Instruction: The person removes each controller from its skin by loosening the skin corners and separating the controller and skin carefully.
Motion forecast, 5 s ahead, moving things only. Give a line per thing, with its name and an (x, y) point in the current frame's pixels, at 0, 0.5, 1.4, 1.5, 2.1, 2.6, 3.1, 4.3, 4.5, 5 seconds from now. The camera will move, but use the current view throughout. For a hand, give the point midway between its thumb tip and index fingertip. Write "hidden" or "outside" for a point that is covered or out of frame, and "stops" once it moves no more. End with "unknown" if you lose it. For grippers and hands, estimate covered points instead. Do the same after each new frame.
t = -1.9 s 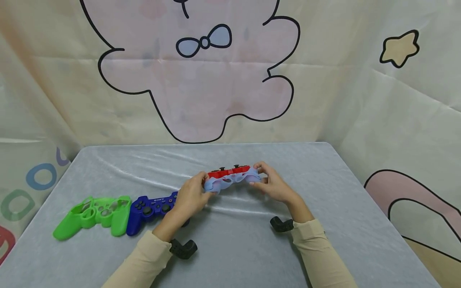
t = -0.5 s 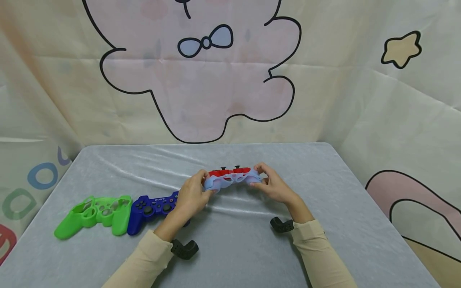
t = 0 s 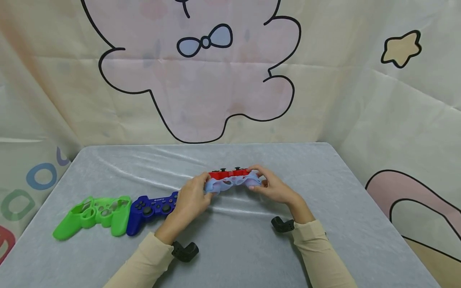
translucent light blue controller skin: (233, 181) (233, 184) (233, 190) (233, 189) (234, 191) (236, 196) (236, 195) (237, 190) stops
left hand: (215, 190) (215, 194) (214, 200) (213, 199) (219, 200) (222, 193) (215, 184) stops

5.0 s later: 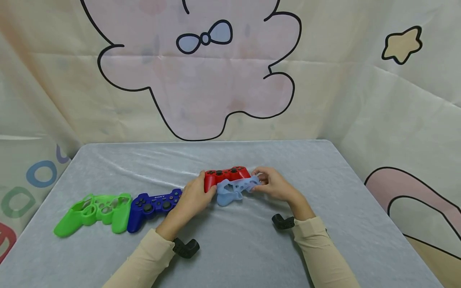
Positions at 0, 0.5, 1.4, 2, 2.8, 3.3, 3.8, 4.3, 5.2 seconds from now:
red game controller: (228, 176) (227, 176) (226, 181) (226, 181) (227, 186) stops
translucent light blue controller skin: (236, 188) (238, 191) (239, 188) (239, 183) (230, 171) (228, 169) (228, 169) stops
left hand: (214, 180) (214, 181) (213, 189) (222, 176) (218, 170) (212, 173) (213, 173) (207, 169) (208, 167)
right hand: (254, 186) (258, 186) (256, 185) (255, 179) (252, 168) (253, 164) (254, 164) (253, 166) (253, 175)

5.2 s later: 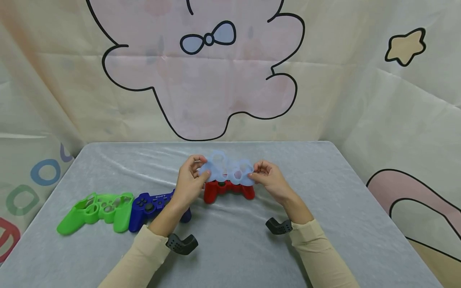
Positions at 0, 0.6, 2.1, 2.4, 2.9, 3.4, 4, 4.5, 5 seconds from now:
translucent light blue controller skin: (227, 170) (227, 173) (239, 165) (238, 165) (238, 165) (241, 165) (254, 172) (266, 178) (279, 182)
left hand: (211, 167) (213, 168) (220, 170) (219, 167) (219, 166) (223, 166) (236, 173) (248, 180) (262, 184)
right hand: (255, 175) (254, 169) (262, 157) (262, 157) (260, 160) (263, 160) (274, 167) (286, 174) (299, 177)

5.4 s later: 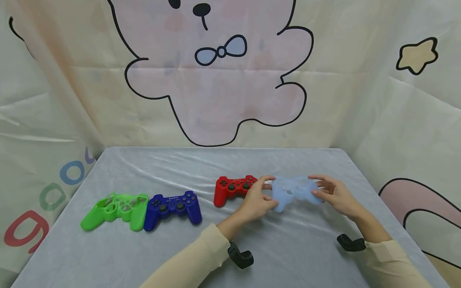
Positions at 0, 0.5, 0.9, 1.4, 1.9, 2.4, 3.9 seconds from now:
translucent light blue controller skin: (296, 190) (305, 196) (305, 201) stops
left hand: (282, 191) (289, 198) (288, 201) (288, 204) (287, 205) (276, 199) (224, 189)
right hand: (316, 186) (322, 191) (324, 197) (326, 199) (314, 188) (292, 190) (259, 187)

